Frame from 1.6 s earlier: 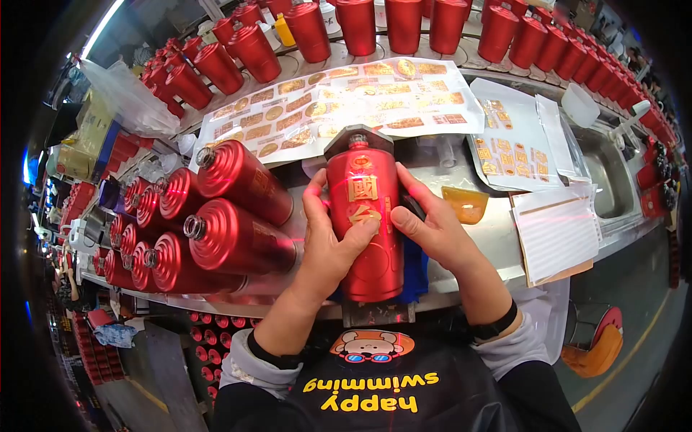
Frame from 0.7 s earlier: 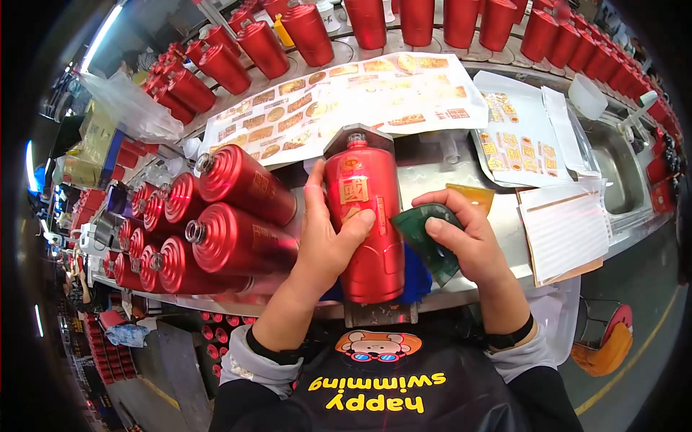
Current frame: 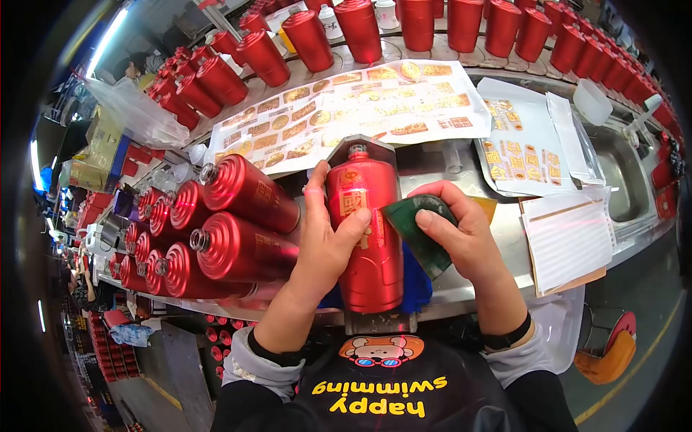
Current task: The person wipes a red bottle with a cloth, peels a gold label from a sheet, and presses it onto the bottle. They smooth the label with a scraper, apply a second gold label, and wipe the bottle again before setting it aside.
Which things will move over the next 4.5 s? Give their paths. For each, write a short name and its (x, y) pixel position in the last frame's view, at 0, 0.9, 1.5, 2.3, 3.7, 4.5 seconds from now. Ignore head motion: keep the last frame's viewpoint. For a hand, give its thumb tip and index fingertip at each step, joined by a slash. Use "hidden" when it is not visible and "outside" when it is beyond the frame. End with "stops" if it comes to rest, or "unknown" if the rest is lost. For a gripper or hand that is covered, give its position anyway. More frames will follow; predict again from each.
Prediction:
dark green scraper: (419, 230) (415, 189) (419, 191) (422, 235) (420, 249) (437, 230)
left hand: (361, 210)/(324, 166) (367, 212)/(327, 169) (369, 216)/(326, 167) (375, 220)/(326, 165) (401, 301)/(376, 231) (350, 218)/(319, 158)
right hand: (418, 216)/(411, 199) (402, 187)/(389, 176) (406, 189)/(394, 175) (418, 223)/(410, 209) (417, 235)/(413, 223) (434, 215)/(435, 201)

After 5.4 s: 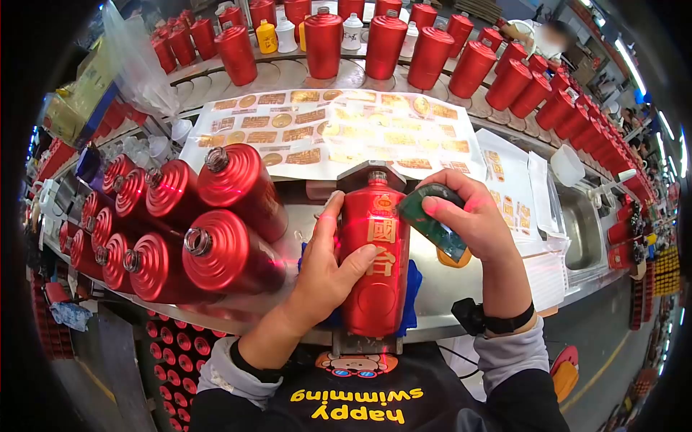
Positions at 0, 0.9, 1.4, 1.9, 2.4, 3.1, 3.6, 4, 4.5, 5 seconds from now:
dark green scraper: (430, 218) (417, 213) (412, 207) (412, 207) (411, 206) (412, 206) (421, 226) (429, 241) (431, 243) (426, 259)
left hand: (372, 246)/(342, 197) (363, 210)/(363, 197) (370, 225)/(349, 189) (381, 225)/(349, 182) (371, 223)/(353, 182) (368, 217)/(356, 181) (359, 213)/(355, 186) (369, 211)/(357, 185) (369, 205)/(359, 183) (364, 214)/(354, 186)
right hand: (425, 206)/(419, 194) (395, 221)/(401, 209) (386, 212)/(391, 202) (385, 210)/(390, 200) (384, 211)/(391, 200) (382, 211)/(391, 199) (399, 247)/(399, 210) (396, 276)/(403, 230) (400, 275)/(408, 230) (398, 291)/(403, 248)

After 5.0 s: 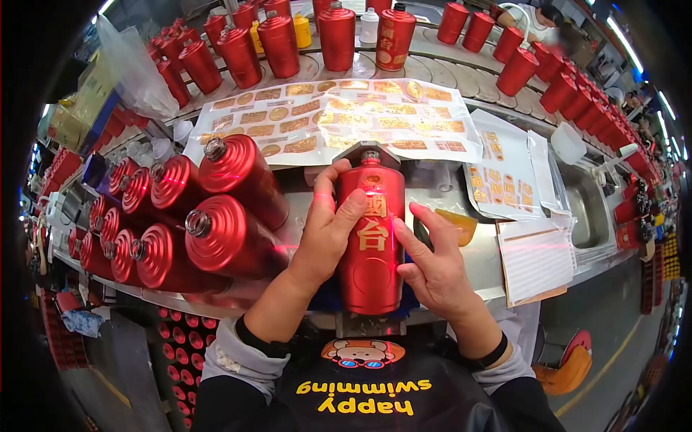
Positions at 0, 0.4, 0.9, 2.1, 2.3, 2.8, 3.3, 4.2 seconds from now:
dark green scraper: (422, 232) (438, 232) (457, 232) (427, 167) (425, 165) (428, 169) (431, 188) (418, 180)
left hand: (357, 191)/(347, 167) (394, 328)/(399, 261) (391, 227)/(385, 172) (360, 176)/(361, 164) (355, 180)/(358, 163) (356, 180)/(369, 165) (363, 181)/(372, 176) (351, 180)/(355, 168)
right hand: (395, 266)/(397, 222) (422, 249)/(431, 212) (455, 235)/(470, 212) (419, 155)/(413, 140) (419, 159)/(409, 145) (424, 161)/(416, 144) (426, 178)/(419, 161) (410, 165)/(404, 152)

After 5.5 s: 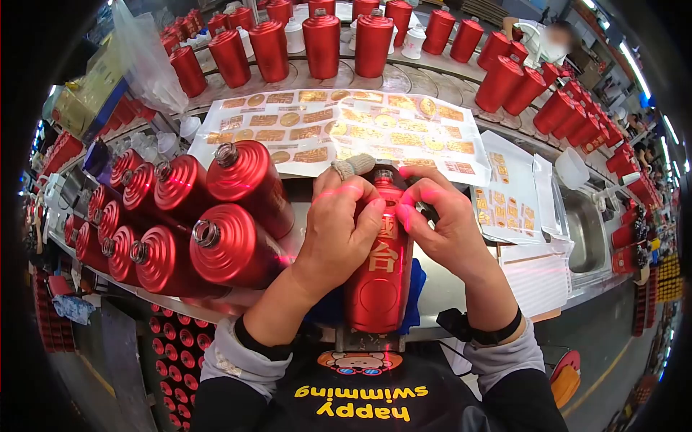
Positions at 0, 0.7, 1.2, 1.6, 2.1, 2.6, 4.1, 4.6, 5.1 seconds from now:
dark green scraper: (426, 211) (427, 210) (426, 205) (429, 200) (456, 207) (408, 167) (348, 320) hidden hidden
left hand: (380, 205)/(372, 201) (374, 199)/(365, 194) (374, 199)/(368, 196) (374, 241)/(372, 224) (392, 233)/(406, 207) (366, 259)/(349, 217) (376, 325)/(344, 256) (388, 302)/(367, 219) (384, 298)/(364, 227)
right hand: (401, 211)/(405, 203) (409, 207)/(410, 200) (398, 205)/(402, 191) (404, 198)/(405, 183) (445, 206)/(443, 177) (407, 172)/(413, 155) (380, 317)/(369, 307) (489, 132)/(479, 127) (461, 114)/(469, 113)

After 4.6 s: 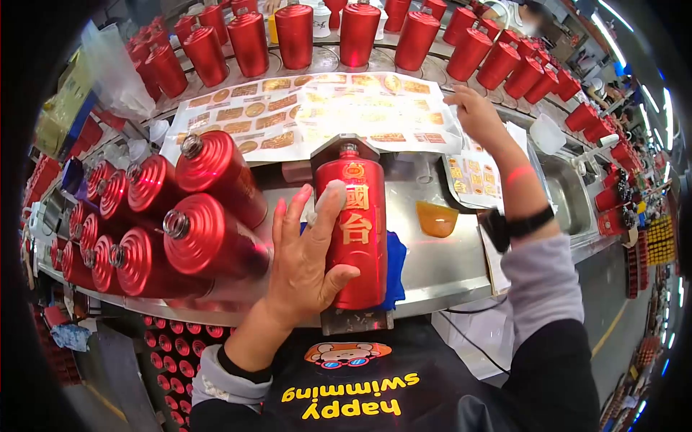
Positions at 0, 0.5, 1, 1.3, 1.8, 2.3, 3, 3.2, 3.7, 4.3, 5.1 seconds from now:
dark green scraper: hidden hidden hidden hidden hidden (469, 238) (449, 258) (495, 239) hidden hidden (507, 224)
gold label strip with round medallion: (394, 83) (393, 84) (392, 83) (389, 79) (375, 78) (358, 277) (361, 271) (401, 252) (506, 166) (482, 141) (362, 284)
left hand: (365, 275)/(334, 192) (361, 271)/(332, 201) (359, 271)/(332, 203) (358, 268)/(335, 203) (318, 223)/(299, 173) (330, 282)/(329, 281) (331, 269)/(327, 276) (331, 258)/(328, 265) (313, 262)/(310, 257) (312, 262)/(308, 261) (348, 294)/(356, 257)
right hand: (456, 100)/(446, 97) (428, 88)/(436, 86) (423, 90)/(425, 85) (419, 76)/(423, 75) (394, 48)/(403, 46) (443, 258)/(449, 254) (427, 268)/(431, 267) (469, 238)/(475, 237) (516, 144)/(521, 143) (498, 131)/(503, 131) (471, 257)/(480, 244)

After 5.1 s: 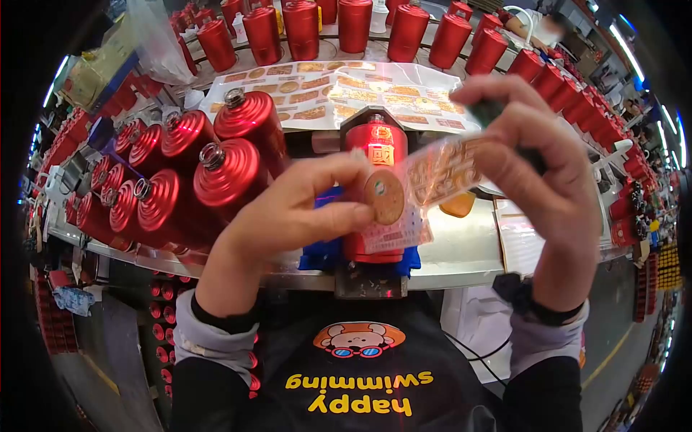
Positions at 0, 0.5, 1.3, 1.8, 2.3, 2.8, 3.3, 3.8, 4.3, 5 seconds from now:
dark green scraper: (508, 135) (457, 223) (449, 220) (446, 222) (455, 228) hidden hidden hidden hidden hidden
gold label strip with round medallion: (385, 198) (379, 225) (379, 223) (379, 222) (377, 222) (377, 221) (378, 221) (389, 222) (389, 222) (397, 220)
left hand: (370, 217)/(378, 191) (352, 218)/(347, 225) (354, 213)/(346, 222) (354, 213)/(346, 223) (354, 215)/(344, 221) (357, 226)/(333, 184) (371, 243)/(336, 185) (367, 261)/(338, 188) (365, 253)/(333, 185) (380, 215)/(339, 169)
right hand: (481, 160)/(489, 159) (437, 228)/(442, 234) (428, 225)/(430, 228) (423, 226)/(426, 227) (433, 214)/(436, 203) (391, 228)/(407, 185) (388, 246)/(407, 183) (387, 269)/(407, 198) (389, 265)/(390, 213) (395, 262)/(393, 216)

